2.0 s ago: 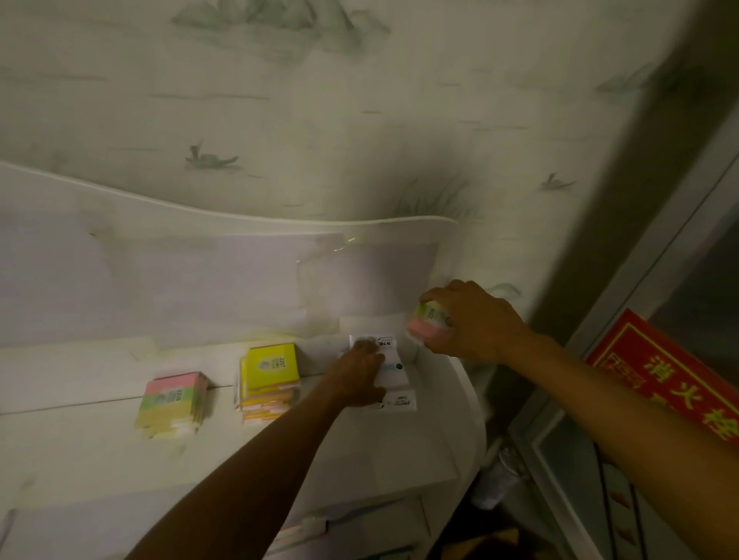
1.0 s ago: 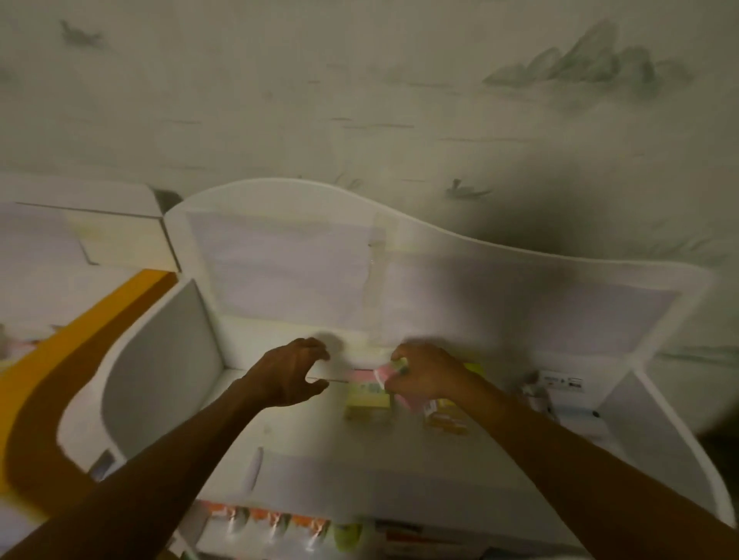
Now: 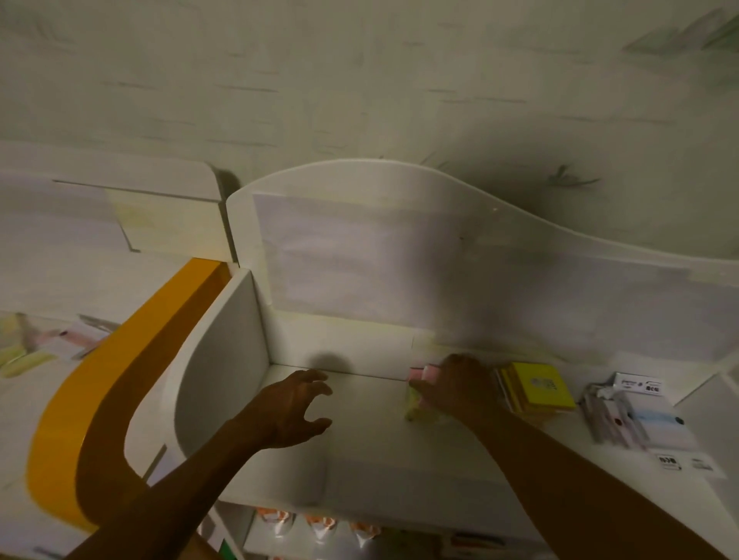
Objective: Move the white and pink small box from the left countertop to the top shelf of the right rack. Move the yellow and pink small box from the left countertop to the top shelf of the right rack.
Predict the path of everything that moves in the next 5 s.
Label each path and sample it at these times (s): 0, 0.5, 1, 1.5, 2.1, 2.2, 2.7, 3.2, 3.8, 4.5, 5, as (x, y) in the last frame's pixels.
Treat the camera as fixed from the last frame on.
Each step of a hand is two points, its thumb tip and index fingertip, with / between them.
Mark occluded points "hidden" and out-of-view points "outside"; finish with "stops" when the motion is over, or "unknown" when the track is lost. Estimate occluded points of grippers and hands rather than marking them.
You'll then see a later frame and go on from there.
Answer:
left hand: (336, 418)/(336, 383) (351, 400)/(350, 358) (352, 398)/(353, 351) (353, 392)/(352, 342) (335, 379)/(330, 331) (323, 377)/(314, 333) (56, 452)/(37, 381) outside outside outside outside
right hand: (409, 374)/(443, 379) (439, 417)/(431, 371) (414, 384)/(440, 365) (408, 377)/(426, 376) (406, 380)/(397, 329) (396, 374)/(387, 326) (181, 411)/(172, 345) outside outside outside outside/(9, 316)

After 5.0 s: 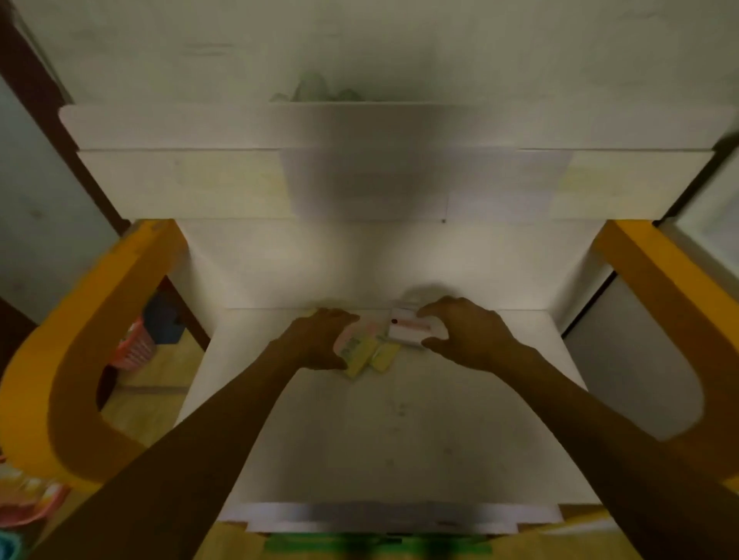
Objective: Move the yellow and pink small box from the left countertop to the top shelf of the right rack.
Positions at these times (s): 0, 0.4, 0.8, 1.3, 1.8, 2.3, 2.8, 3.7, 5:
pink and yellow small box: (356, 349) (356, 349) (340, 324) (302, 328) (331, 312) (421, 287) (571, 268) outside outside
white and pink small box: (412, 329) (412, 329) (406, 319) (401, 322) (416, 312) (525, 291) outside outside outside
left hand: (350, 366)/(356, 310) (346, 369)/(364, 323) (333, 348)/(342, 298) (299, 353)/(302, 306) (333, 340)/(330, 294) (422, 319)/(424, 276) (577, 313)/(569, 256) outside outside
right hand: (420, 340)/(415, 308) (422, 350)/(424, 324) (394, 320)/(425, 300) (379, 332)/(419, 298) (403, 331)/(428, 287) (509, 313)/(532, 269) outside outside outside

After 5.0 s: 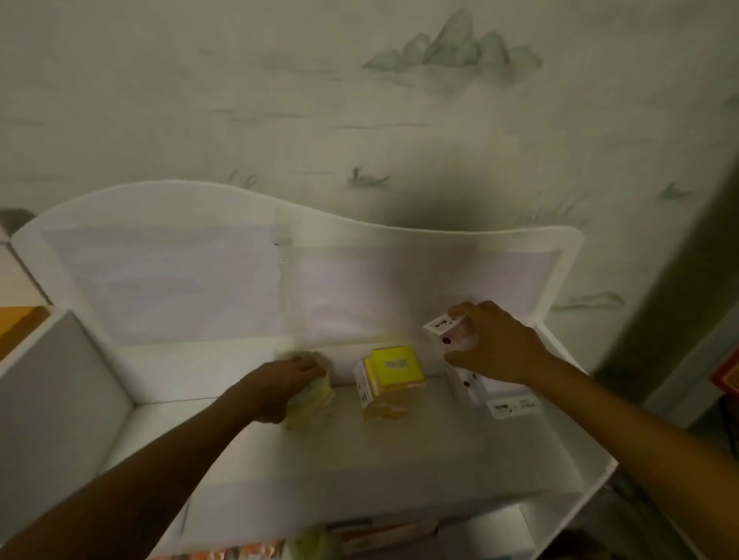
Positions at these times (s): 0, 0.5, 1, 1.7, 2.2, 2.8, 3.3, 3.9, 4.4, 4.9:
white and pink small box: (451, 333) (465, 334) (487, 355) (484, 363) (491, 370) stops
left hand: (288, 410)/(324, 362) (278, 416)/(328, 389) (320, 377)/(355, 339) (363, 404)/(369, 350) (381, 387)/(374, 335) (270, 392)/(257, 330) outside outside outside outside
right hand: (442, 355)/(448, 310) (460, 353)/(465, 313) (485, 372)/(493, 337) (473, 374)/(487, 358) (478, 338)/(476, 304) (356, 363)/(343, 316) (5, 450)/(17, 370) outside outside outside

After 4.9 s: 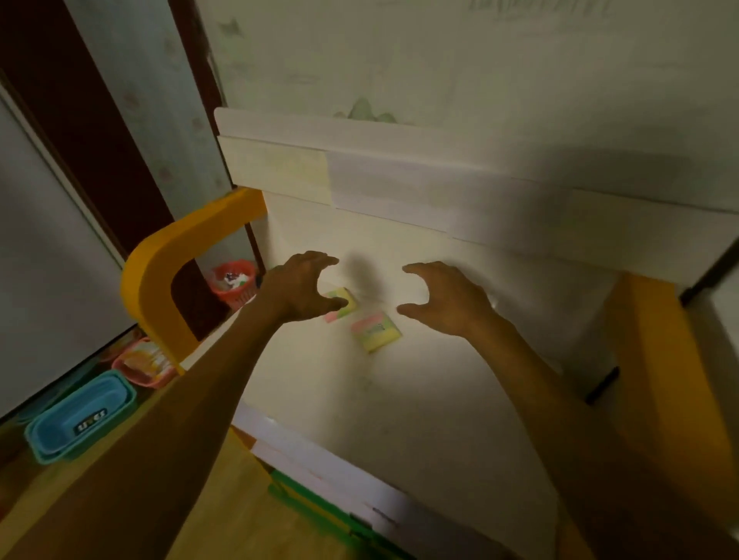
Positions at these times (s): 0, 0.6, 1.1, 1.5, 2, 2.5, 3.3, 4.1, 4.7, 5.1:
pink and yellow small box: (338, 305) (338, 305) (338, 305) (343, 297) (340, 286) (346, 284) (471, 269) outside outside outside
pink and yellow small box: (375, 331) (375, 331) (375, 331) (375, 331) (360, 327) (384, 319) (536, 289) outside outside outside
left hand: (347, 299)/(336, 253) (339, 305)/(339, 272) (342, 312)/(339, 289) (345, 310)/(338, 287) (339, 300)/(335, 273) (344, 298)/(347, 269) (465, 292)/(472, 253) outside outside outside
right hand: (396, 304)/(405, 263) (378, 303)/(400, 275) (379, 322)/(402, 298) (376, 329)/(398, 304) (346, 337)/(366, 310) (370, 327)/(389, 301) (511, 297)/(549, 269) outside outside outside

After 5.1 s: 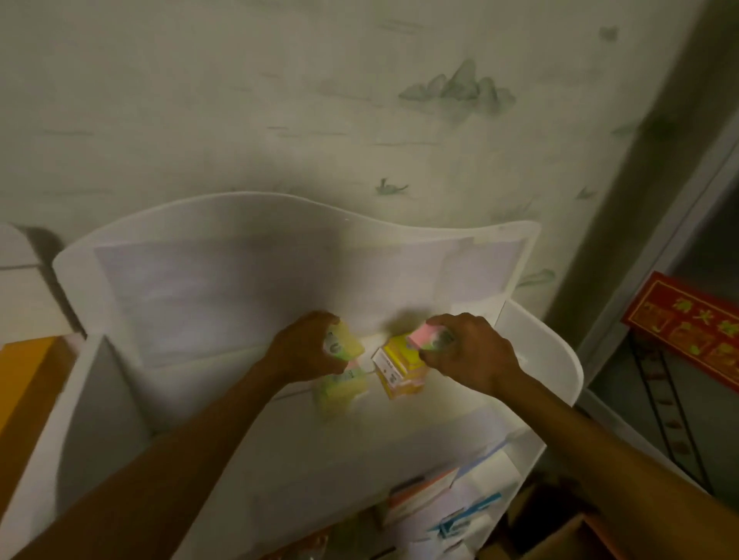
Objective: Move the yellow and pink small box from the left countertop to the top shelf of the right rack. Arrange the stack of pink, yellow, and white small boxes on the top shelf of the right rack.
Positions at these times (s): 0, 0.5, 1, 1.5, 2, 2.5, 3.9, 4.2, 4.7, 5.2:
pink and yellow small box: (339, 343) (312, 356) (261, 372) (297, 359) (347, 379) (351, 378) (346, 368) (346, 368) (343, 371) (332, 387)
pink and yellow small box: (431, 337) (371, 345) (332, 371) (352, 369) hidden hidden hidden hidden hidden hidden
left hand: (348, 363)/(339, 316) (328, 379)/(314, 325) (280, 388)/(258, 343) (307, 384)/(307, 325) (331, 392)/(363, 377) (339, 386)/(385, 349) (349, 361)/(316, 372) (341, 365)/(321, 371) (341, 363)/(327, 374) (338, 382)/(322, 375)
right hand: (418, 353)/(426, 322) (359, 358)/(372, 338) (320, 380)/(340, 349) (352, 336)/(364, 331) (434, 315)/(434, 305) (451, 325)/(449, 309) (366, 366)/(372, 358) (349, 364)/(352, 363) (338, 366)/(339, 377) (332, 396)/(333, 379)

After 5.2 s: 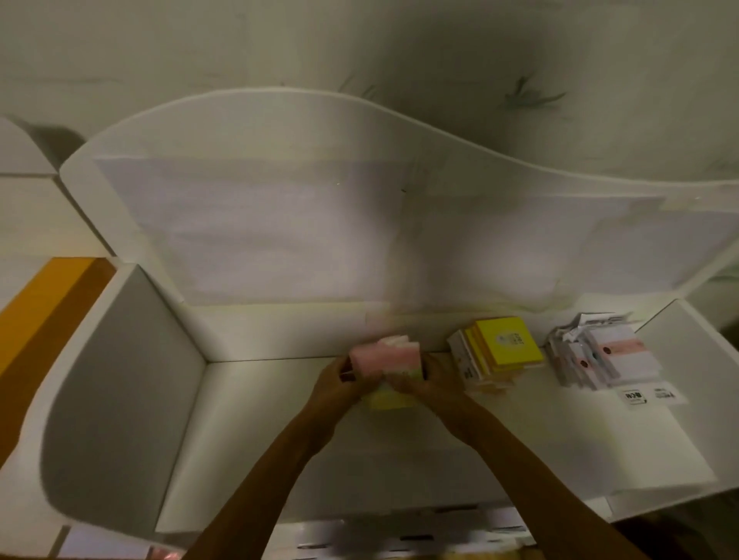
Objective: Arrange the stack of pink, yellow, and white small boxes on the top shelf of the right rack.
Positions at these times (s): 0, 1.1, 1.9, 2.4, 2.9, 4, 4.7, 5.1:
pink and yellow small box: (387, 369) (366, 406) (365, 396) (352, 359) (353, 349) (370, 346) stops
stack of pink and yellow boxes: (387, 369) (361, 375) (361, 368) (352, 361) (352, 361) (371, 355) stops
left hand: (392, 373)/(378, 352) (367, 407)/(341, 355) (370, 400)/(359, 350) (347, 367)/(344, 362) (346, 345)/(341, 348) (389, 319)/(376, 320) (510, 330)/(481, 343) (521, 338)/(498, 340)
right hand: (385, 381)/(391, 358) (355, 415)/(378, 344) (375, 413)/(364, 355) (356, 367)/(350, 367) (356, 354)/(350, 354) (462, 303)/(452, 303) (511, 334)/(503, 346) (509, 338)/(503, 344)

